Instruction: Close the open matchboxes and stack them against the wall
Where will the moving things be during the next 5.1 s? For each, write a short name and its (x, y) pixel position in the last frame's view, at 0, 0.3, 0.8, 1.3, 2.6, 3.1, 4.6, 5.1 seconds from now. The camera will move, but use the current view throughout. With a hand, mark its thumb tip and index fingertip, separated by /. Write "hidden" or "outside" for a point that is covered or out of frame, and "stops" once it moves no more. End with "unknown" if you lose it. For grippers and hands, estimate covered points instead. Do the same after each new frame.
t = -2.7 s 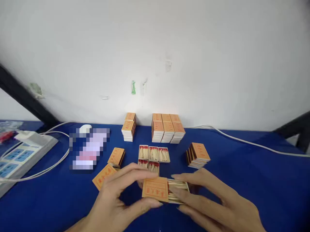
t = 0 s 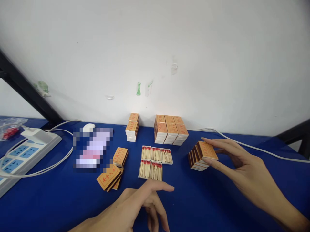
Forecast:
small stack of orange matchboxes: (201, 156) (201, 156) (201, 156) (201, 156) (202, 156) (203, 150) (146, 135) (146, 134)
left hand: outside/(174, 191) outside/(174, 191) outside/(174, 193) outside/(175, 193) outside/(177, 195) outside/(177, 194) (153, 203)/(163, 196) (153, 196)/(162, 179)
right hand: (205, 157)/(204, 141) (204, 158)/(203, 141) (200, 161)/(200, 140) (202, 164)/(203, 138) (194, 162)/(189, 144) (192, 159)/(189, 142) (144, 139)/(145, 130) (147, 140)/(146, 132)

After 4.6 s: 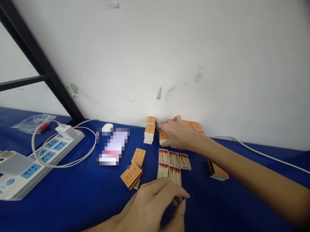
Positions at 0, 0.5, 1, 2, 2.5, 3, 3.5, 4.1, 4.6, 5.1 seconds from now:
small stack of orange matchboxes: (163, 137) (164, 137) (168, 137) (169, 136) (172, 137) (170, 137) (171, 137) (170, 135) (170, 129) (171, 129)
left hand: (179, 205)/(190, 200) (178, 198)/(188, 182) (173, 146)/(164, 134) (171, 131)/(166, 129) (169, 145)/(172, 135) (166, 163)/(169, 155) (165, 159)/(169, 151) (173, 154)/(170, 148) (178, 150)/(174, 144) unknown
right hand: (160, 141)/(160, 133) (164, 143)/(163, 134) (225, 154)/(216, 144) (226, 164)/(216, 159) (228, 158)/(219, 152) (227, 166)/(218, 160) (230, 166)/(220, 162) stops

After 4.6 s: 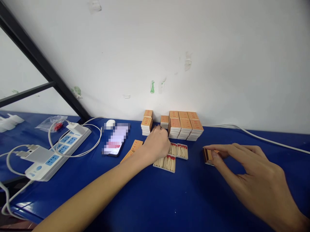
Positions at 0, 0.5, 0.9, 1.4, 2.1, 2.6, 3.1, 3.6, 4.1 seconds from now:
small stack of orange matchboxes: (210, 156) (210, 156) (210, 156) (212, 156) (178, 173) (164, 169) (167, 119) (162, 117) (162, 119)
right hand: (215, 153)/(207, 150) (217, 152)/(209, 149) (219, 149)/(212, 147) (207, 159)/(203, 144) (184, 190)/(176, 151) (172, 179)/(161, 146) (164, 126)/(161, 112) (164, 120)/(160, 117) (160, 121)/(159, 119)

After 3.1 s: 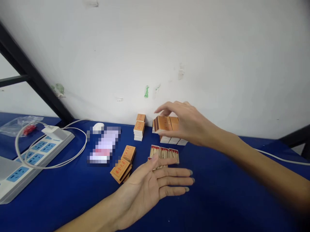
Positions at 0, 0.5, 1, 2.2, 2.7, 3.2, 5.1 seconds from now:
small stack of orange matchboxes: (162, 125) (155, 122) (155, 124) (155, 123) (158, 120) stops
left hand: (156, 151)/(182, 161) (164, 159)/(181, 169) (161, 160)/(181, 171) (166, 167)/(182, 176) (167, 167)/(181, 177) (170, 170)/(181, 177) (124, 174)/(110, 160)
right hand: (158, 132)/(156, 118) (156, 125)/(152, 122) (152, 126)/(151, 124) (152, 124)/(156, 131) (165, 112)/(158, 117) (195, 122)/(182, 125) (216, 148)/(212, 134)

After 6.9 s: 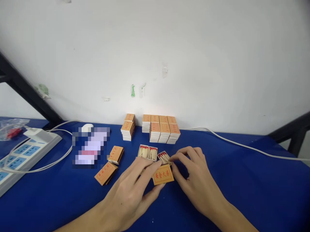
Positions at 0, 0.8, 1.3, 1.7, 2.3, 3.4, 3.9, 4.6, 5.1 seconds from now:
orange matchbox sleeve: (163, 175) (150, 165) (147, 158) (149, 162) (157, 181) (153, 188) (152, 178) (152, 179) (155, 181)
tray of red-tipped matches: (164, 157) (167, 159) (166, 156) (164, 163) (175, 190) hidden hidden hidden hidden
left hand: (158, 180)/(164, 163) (150, 171)/(155, 155) (146, 162)/(152, 151) (146, 165)/(155, 153) (162, 196)/(162, 154) (164, 180)/(160, 156) (162, 171)/(162, 165) (162, 174)/(156, 161) (163, 177)/(157, 162)
right hand: (173, 162)/(170, 162) (164, 162)/(167, 156) (169, 163)/(167, 152) (168, 168)/(163, 157) (169, 220)/(161, 169) (152, 205)/(152, 173) (157, 189)/(155, 164) (156, 191)/(157, 170) (159, 195)/(158, 172)

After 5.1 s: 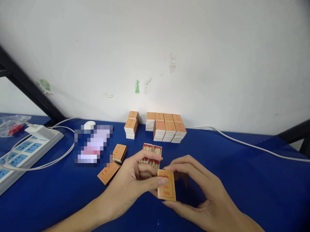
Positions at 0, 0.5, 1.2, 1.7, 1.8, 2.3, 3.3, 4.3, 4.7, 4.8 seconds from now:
orange matchbox sleeve: (167, 185) (170, 191) (181, 157) (186, 156) (184, 154) stops
orange matchbox sleeve: (108, 173) (108, 173) hidden hidden hidden (145, 154) (155, 161) (158, 164) (158, 166) (160, 169)
tray of red-tipped matches: (155, 164) (155, 164) (155, 164) (155, 164) (155, 164) (153, 170) (164, 172) (174, 164) (173, 168) (173, 170)
left hand: (172, 179)/(163, 162) (174, 185)/(164, 163) (131, 145)/(122, 140) (124, 148)/(121, 152) (124, 147)/(121, 149) (147, 157)/(146, 143) (153, 168)/(161, 152) (156, 171)/(162, 156) (157, 172)/(164, 155) (157, 175)/(165, 159)
right hand: (166, 198)/(166, 173) (163, 198)/(164, 176) (178, 160)/(178, 148) (183, 161)/(182, 149) (182, 160)/(182, 149) (160, 176)/(156, 178) (162, 178)/(164, 165) (175, 170)/(173, 158) (175, 173)/(172, 162) (174, 174)/(170, 162)

